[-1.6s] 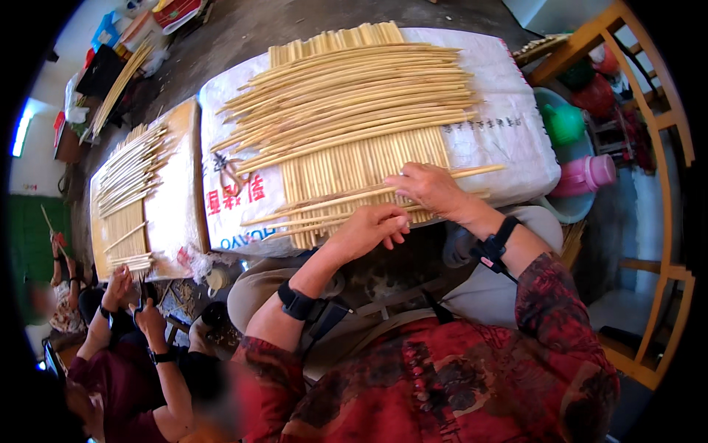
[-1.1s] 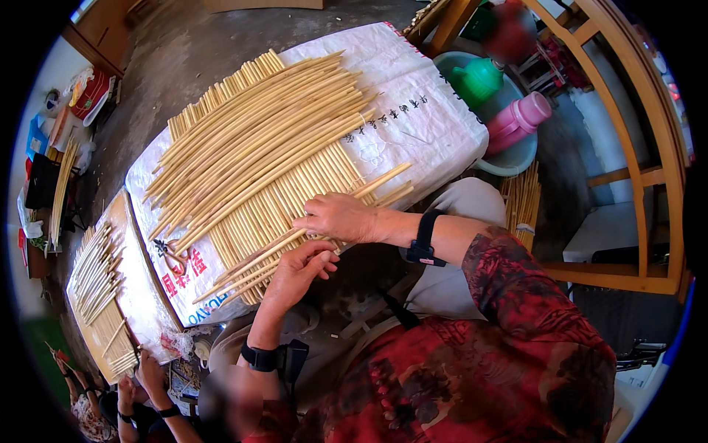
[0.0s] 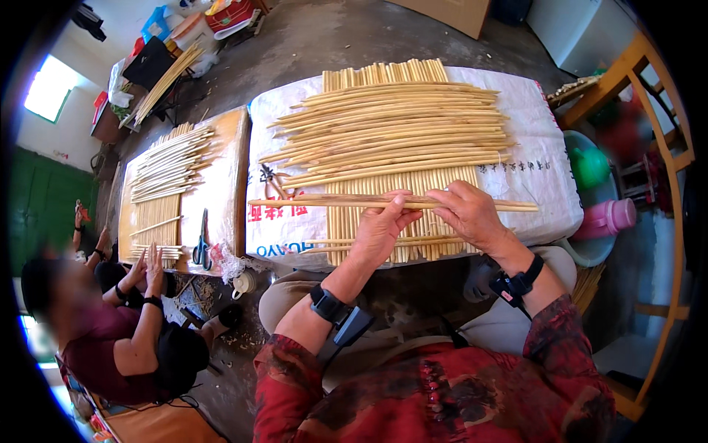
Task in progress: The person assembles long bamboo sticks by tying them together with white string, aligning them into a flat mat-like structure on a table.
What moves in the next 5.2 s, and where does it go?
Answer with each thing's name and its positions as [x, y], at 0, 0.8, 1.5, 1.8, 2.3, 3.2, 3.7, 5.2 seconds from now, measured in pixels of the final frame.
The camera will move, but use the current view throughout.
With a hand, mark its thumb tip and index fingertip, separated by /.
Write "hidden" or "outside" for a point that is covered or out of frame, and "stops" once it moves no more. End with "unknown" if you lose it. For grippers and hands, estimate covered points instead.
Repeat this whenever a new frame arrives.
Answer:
brown-mottled bamboo stick: [382, 198] [598, 108] [425, 173] [425, 176] [417, 181] [410, 182] [425, 184] [423, 189]
pale yellow bamboo stick: [393, 205] [385, 196] [371, 194] [409, 186] [406, 188] [396, 190] [415, 190] [418, 194]
left hand: [397, 198]/[408, 192] [397, 187]/[407, 176] [377, 185]/[382, 172] [367, 181]/[371, 173] [357, 185]/[363, 174] [353, 183]/[370, 173] [350, 186]/[363, 179] [354, 188]/[365, 183]
right hand: [437, 211]/[433, 195] [581, 113]/[584, 103] [457, 183]/[445, 197] [478, 171]/[461, 166] [473, 171]/[456, 169] [485, 174]/[476, 171] [480, 177]/[467, 171] [477, 179]/[465, 177]

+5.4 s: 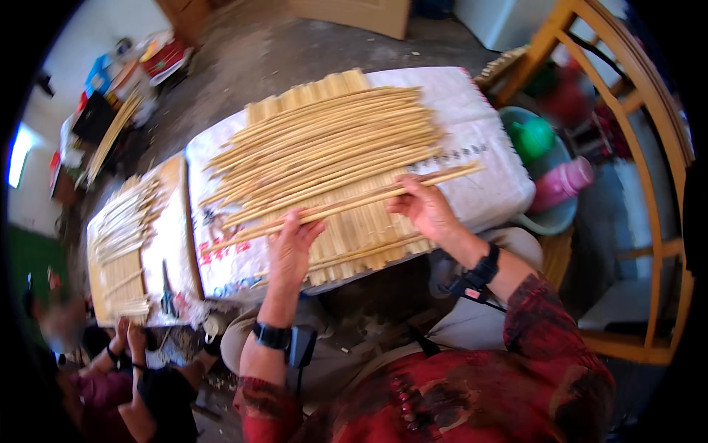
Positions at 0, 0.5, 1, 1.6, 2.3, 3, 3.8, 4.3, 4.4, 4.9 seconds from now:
brown-mottled bamboo stick: [348, 203] [340, 207] [346, 216] [351, 237] [351, 239] [348, 238] [344, 241] [347, 242] [343, 247] [342, 245]
pale yellow bamboo stick: [344, 208] [337, 213] [344, 221] [350, 242] [350, 245] [346, 244] [344, 246] [348, 247] [342, 252] [341, 250]
left hand: [290, 216]/[300, 209] [295, 213]/[306, 208] [299, 219]/[310, 216] [365, 270]/[365, 283] [362, 266]/[358, 271] [334, 244]/[331, 241] [340, 242]/[331, 257] [368, 261]/[365, 232] [371, 263]/[358, 226] [363, 260]/[350, 227]
right hand: [410, 181]/[398, 178] [377, 219]/[375, 205] [365, 222]/[356, 204] [367, 243]/[355, 229] [357, 246]/[352, 238] [352, 243]/[338, 231] [369, 240]/[350, 226] [374, 240]/[363, 232] stops

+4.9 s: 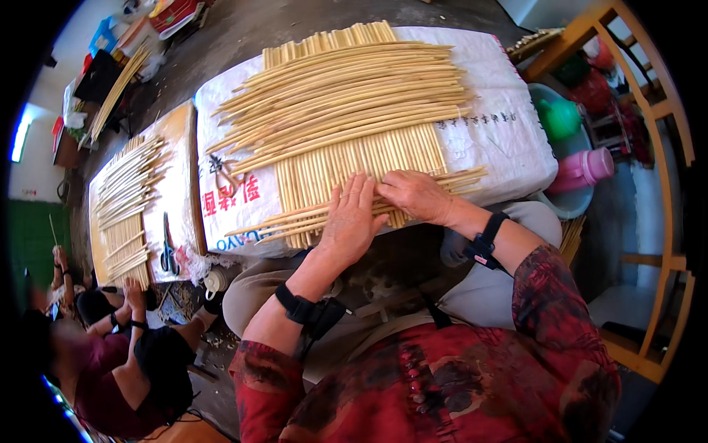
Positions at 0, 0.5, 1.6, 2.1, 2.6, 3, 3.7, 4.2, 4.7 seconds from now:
brown-mottled bamboo stick: [360, 198] [368, 193] [357, 190] [366, 193] [362, 157] [368, 149] [360, 137] [371, 137] [360, 142]
pale yellow bamboo stick: [358, 204] [365, 198] [358, 196] [365, 198] [358, 163] [367, 155] [363, 141] [375, 139] [366, 145]
needle with white string: hidden hidden hidden hidden [504, 138] [493, 143] [447, 129] [447, 112] [378, 153]
left hand: [381, 216]/[370, 180] [355, 201]/[353, 183] [353, 193]/[350, 189] [363, 196]/[363, 208] [350, 166]/[351, 178] [360, 158]/[361, 172] [356, 143]/[356, 160] [356, 155]/[350, 147] [358, 148]/[354, 171]
right hand: [390, 200]/[383, 191] [378, 200]/[369, 191] [386, 194]/[372, 183] [386, 196]/[372, 184] [431, 139]/[419, 127] [495, 149]/[498, 147] [448, 137]/[448, 137] [453, 125]/[448, 114] [396, 168]/[386, 151]

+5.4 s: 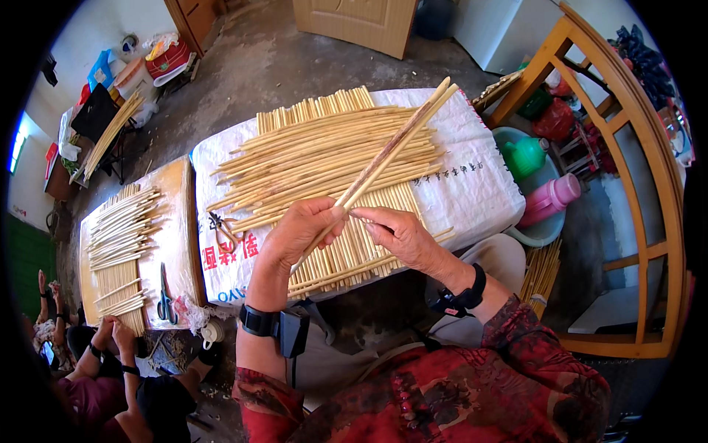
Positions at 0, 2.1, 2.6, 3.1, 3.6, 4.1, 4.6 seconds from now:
brown-mottled bamboo stick: [345, 202] [344, 218] [350, 221] [350, 221] [360, 221] [363, 220] [352, 214]
pale yellow bamboo stick: [350, 205] [350, 223] [359, 227] [359, 227] [369, 227] stops
needle with white string: [353, 216] [357, 232] [368, 240] [369, 241] [368, 238] [379, 228] [380, 229]
left hand: [340, 208]/[345, 220] [342, 227]/[345, 237] [351, 231]/[351, 238] [353, 231]/[351, 241] [360, 233]/[359, 242] [366, 230]/[365, 240] [355, 222]/[356, 234]
right hand: [369, 230]/[355, 211] [367, 236]/[357, 229] [380, 243]/[373, 239] [381, 244]/[374, 240] [373, 233]/[365, 233] [382, 225]/[380, 221] [379, 228]/[378, 228]

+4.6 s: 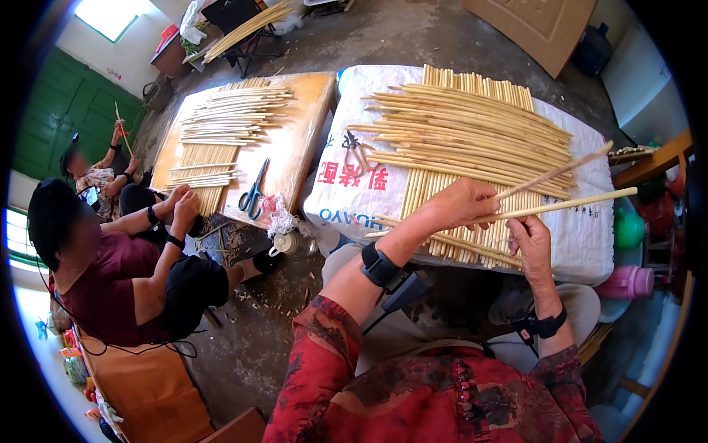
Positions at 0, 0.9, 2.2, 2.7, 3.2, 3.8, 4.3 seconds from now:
brown-mottled bamboo stick: [498, 196] [508, 202] [509, 220] [500, 209] [495, 222] [496, 235] [491, 227]
pale yellow bamboo stick: [504, 216] [514, 200] [509, 204] [493, 194] [478, 204] [484, 210] [482, 209]
needle with white string: [512, 223] [507, 209] [510, 212] [499, 186] [509, 195] [510, 215] [564, 166]
left hand: [498, 205]/[491, 216] [485, 203]/[486, 193] [491, 212]/[498, 206] [484, 198]/[487, 196] [479, 209]/[490, 202] [493, 223]/[496, 222] [485, 217]/[487, 214]
right hand: [509, 221]/[507, 221] [512, 209]/[503, 209] [516, 194]/[507, 210] [513, 214]/[506, 217] [513, 208]/[516, 201] [510, 224]/[515, 222] [598, 99]/[585, 110]

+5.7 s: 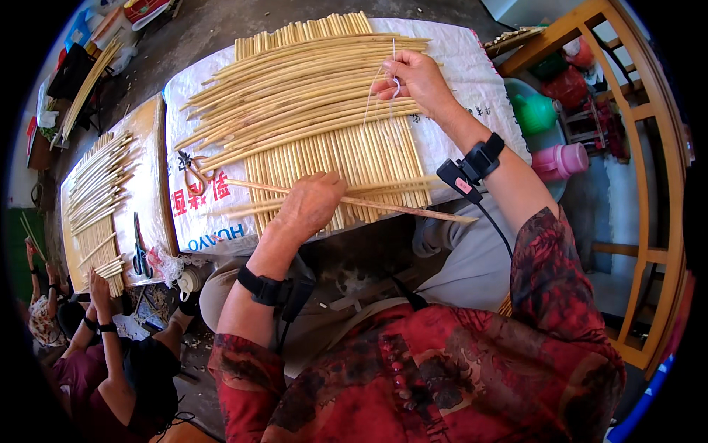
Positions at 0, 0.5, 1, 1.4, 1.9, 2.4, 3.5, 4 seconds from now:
brown-mottled bamboo stick: [348, 200] [343, 203] [357, 223] [362, 222] [373, 233] [370, 229] [357, 235] [366, 260]
pale yellow bamboo stick: [343, 193] [341, 195] [343, 194] [343, 197] [344, 208] [342, 204] [334, 205] [334, 205]
needle with white string: [393, 86] [381, 96] [373, 99] [373, 91] [364, 99] [381, 107] [411, 134] [396, 134]
left hand: [332, 194]/[337, 192] [333, 196]/[337, 192] [356, 213]/[360, 183] [362, 217]/[367, 186] [361, 230]/[369, 197] [362, 225]/[366, 197] [348, 244]/[349, 228] [356, 264]/[354, 265]
right hand: [383, 62]/[382, 71] [371, 70]/[372, 77] [361, 76]/[363, 83] [365, 67]/[365, 74] [355, 74]/[357, 84] [374, 85]/[371, 79] [429, 134]/[426, 123] [416, 134]/[412, 120]

